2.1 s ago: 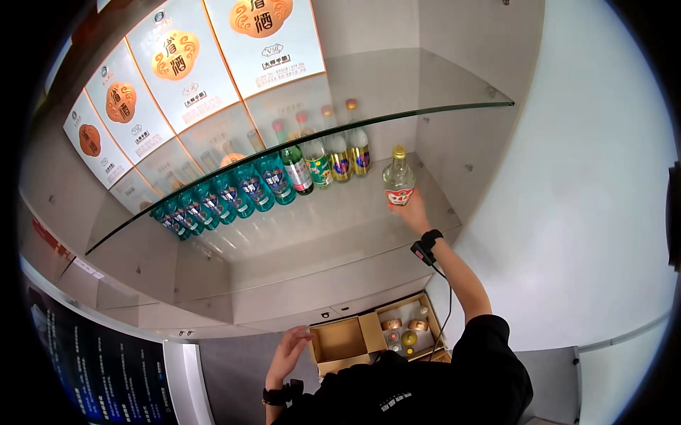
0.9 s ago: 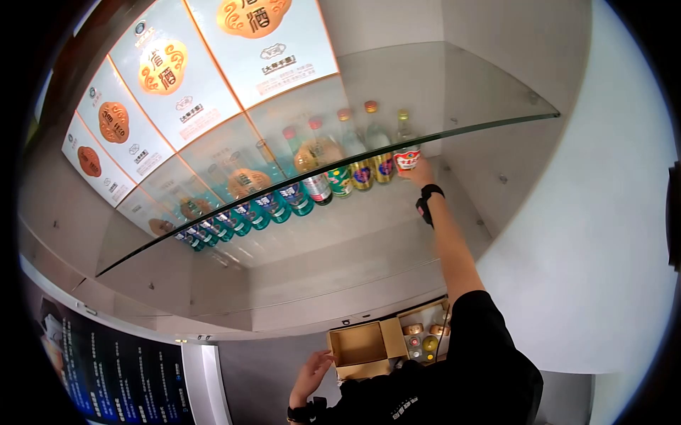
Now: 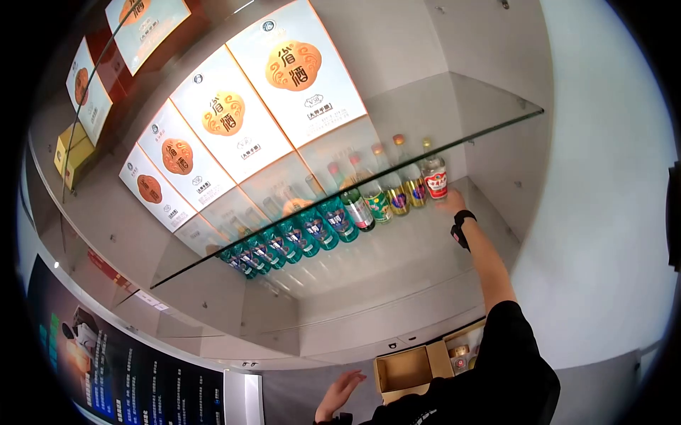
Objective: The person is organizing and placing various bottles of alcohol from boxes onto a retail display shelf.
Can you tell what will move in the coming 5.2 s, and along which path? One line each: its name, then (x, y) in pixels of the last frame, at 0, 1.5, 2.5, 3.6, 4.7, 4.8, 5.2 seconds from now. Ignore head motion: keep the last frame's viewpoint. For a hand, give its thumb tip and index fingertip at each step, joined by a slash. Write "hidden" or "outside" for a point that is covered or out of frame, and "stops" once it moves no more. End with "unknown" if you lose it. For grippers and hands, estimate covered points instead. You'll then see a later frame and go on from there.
frosted rice wine bottle: (488, 334) (488, 334) (488, 334) (487, 329) (418, 386) (402, 385) (362, 379)
left hand: (357, 377)/(360, 368) (378, 396)/(386, 391) (406, 390)/(408, 388) (401, 402)/(403, 400) (391, 395)/(396, 363) (391, 398)/(392, 356) (381, 392)/(378, 349)
right hand: (434, 204)/(441, 191) (421, 402)/(424, 402) (487, 333)/(492, 329) (489, 330)/(488, 330) (435, 376)/(440, 372) (421, 378)/(426, 374) (362, 377)/(366, 373)

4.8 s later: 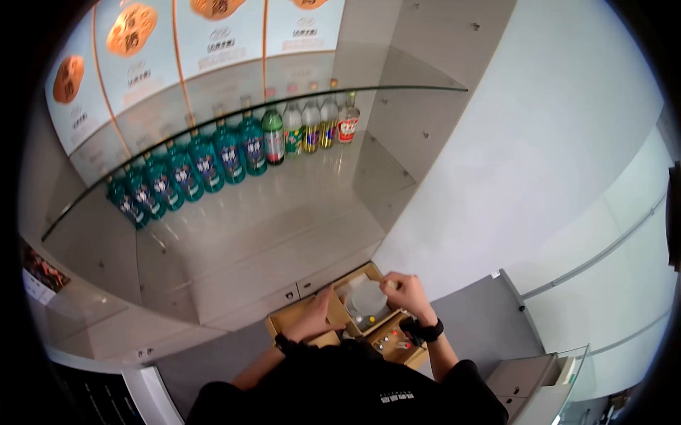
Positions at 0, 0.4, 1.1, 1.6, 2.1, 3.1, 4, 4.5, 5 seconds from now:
frosted rice wine bottle: (368, 296) (346, 287) (317, 262) (318, 262) (318, 255) (366, 162) (363, 158) (359, 144) (351, 128)
left hand: (346, 325)/(331, 282) (346, 314)/(329, 269) (320, 296)/(305, 249) (318, 287)/(324, 254) (331, 280)/(327, 250) (282, 312)/(284, 303) (298, 302)/(296, 293) (298, 305)/(295, 298) (296, 319)/(292, 312)
right hand: (383, 284)/(383, 281) (359, 277)/(359, 273) (346, 310)/(342, 271) (326, 321)/(342, 268) (332, 300)/(342, 264) (378, 180)/(398, 161) (377, 174)/(394, 156) (370, 157)/(386, 145) (360, 143)/(373, 136)

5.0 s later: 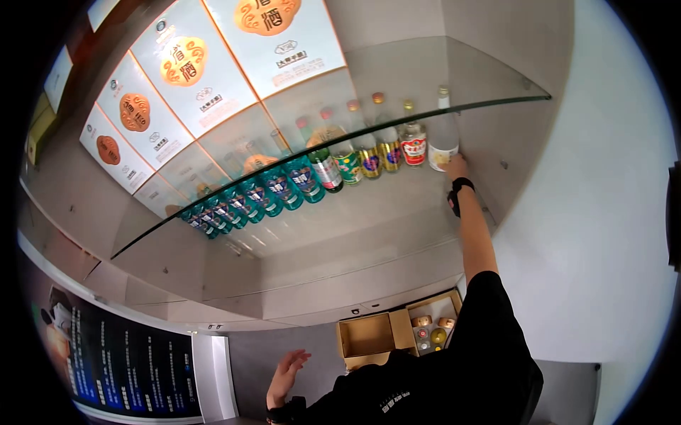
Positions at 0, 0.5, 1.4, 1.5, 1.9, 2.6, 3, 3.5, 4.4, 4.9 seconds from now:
frosted rice wine bottle: (443, 136) (442, 134) (478, 117) stops
round gold and white liquor bottle: (446, 322) (446, 322) (446, 322) (446, 322) (446, 322) (446, 322) (446, 322) (446, 321) (448, 322) (405, 340)
left hand: (300, 357)/(304, 348) (302, 366)/(306, 358) (303, 364)/(306, 359) (309, 362)/(312, 357) (322, 332)/(324, 324) (345, 322)/(347, 323) (334, 325)/(336, 323) (325, 331)/(327, 330) (329, 338)/(330, 337) (382, 348)/(380, 329)
right hand: (436, 164)/(454, 154) (436, 161)/(451, 153) (409, 290)/(407, 294) (398, 305)/(397, 308) (385, 317)/(388, 317) (446, 309)/(445, 313) (457, 321)/(459, 323) (452, 321)/(454, 316) (453, 321)/(456, 319) (413, 345)/(418, 336)

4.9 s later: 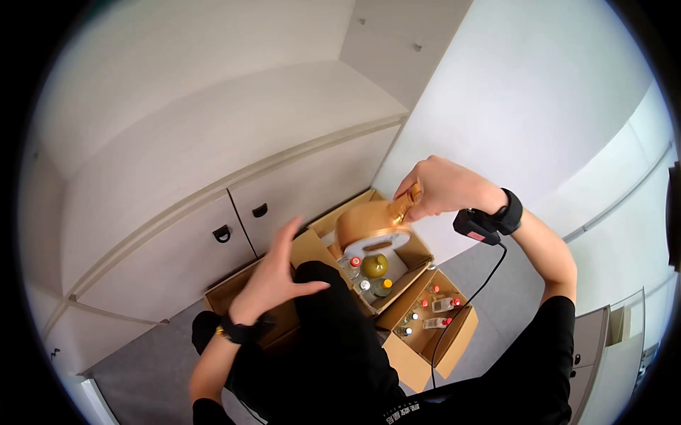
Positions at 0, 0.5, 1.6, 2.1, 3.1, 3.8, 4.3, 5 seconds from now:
round gold and white liquor bottle: (372, 227) (272, 284) (91, 201) (99, 194) (107, 165) (103, 163) (101, 171) (105, 175)
left hand: (322, 277)/(300, 219) (284, 309)/(250, 266) (91, 225)/(75, 201) (91, 215)/(63, 183) (103, 179)/(91, 158) (99, 175)/(87, 158) (98, 179)/(79, 163) (193, 365)/(193, 368)
right hand: (413, 212)/(407, 195) (274, 244)/(285, 229) (103, 211)/(103, 169) (112, 199)/(113, 160) (113, 172)/(121, 143) (111, 169)/(116, 158) (204, 263)/(185, 240) (360, 268)/(357, 263)

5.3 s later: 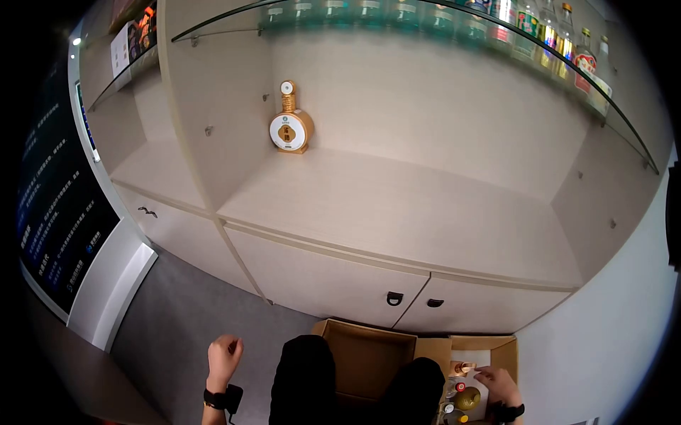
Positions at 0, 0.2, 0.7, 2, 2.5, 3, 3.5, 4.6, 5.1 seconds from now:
round gold and white liquor bottle: (461, 369) (461, 369) (461, 369) (489, 342) (448, 349) (377, 306) (301, 232) (291, 126) (300, 124)
left hand: (241, 340)/(237, 343) (251, 336)/(249, 337) (245, 305)/(240, 312) (265, 310)/(263, 312) (438, 377)/(443, 320) (373, 334)/(365, 291) (289, 253)/(291, 218) (281, 134)/(266, 102) (288, 123)/(275, 117)
right hand: (476, 374)/(477, 368) (493, 372)/(492, 368) (500, 379)/(508, 368) (510, 348)/(513, 343) (493, 361)/(499, 332) (454, 347)/(463, 266) (322, 273)/(353, 216) (308, 131)/(322, 88) (316, 123)/(327, 108)

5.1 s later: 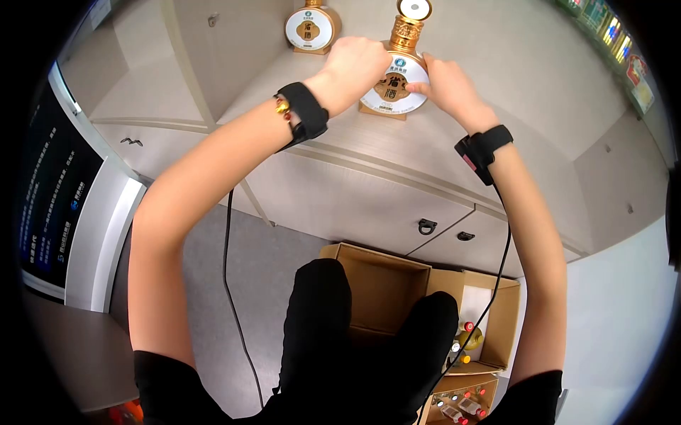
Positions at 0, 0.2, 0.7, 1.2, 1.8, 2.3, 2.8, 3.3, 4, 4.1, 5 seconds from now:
round gold and white liquor bottle: (395, 81) (390, 68) (370, 41) (363, 36) stops
clear glass bottle with red cap: (466, 328) (466, 328) (466, 328) (466, 328) (466, 328) (466, 328) (466, 328) (465, 327) (463, 325) (462, 325) (496, 321)
left hand: (380, 75)/(365, 64) (369, 60)/(363, 56) (352, 29)/(349, 28) (350, 32)/(339, 21) (340, 46)/(331, 40) (372, 137)/(373, 120) (271, 267)/(271, 270) (380, 277)/(378, 286) (392, 305)/(386, 313) (391, 306)/(386, 314) (366, 302)/(364, 302)
right hand: (409, 83)/(422, 68) (401, 71)/(416, 61) (382, 44)/(394, 36) (374, 38)/(385, 30) (382, 29)/(380, 32) (393, 53)/(410, 23) (483, 311)/(481, 304) (498, 310)/(496, 306) (461, 324)/(467, 317) (461, 323)/(466, 318) (505, 318)/(507, 316)

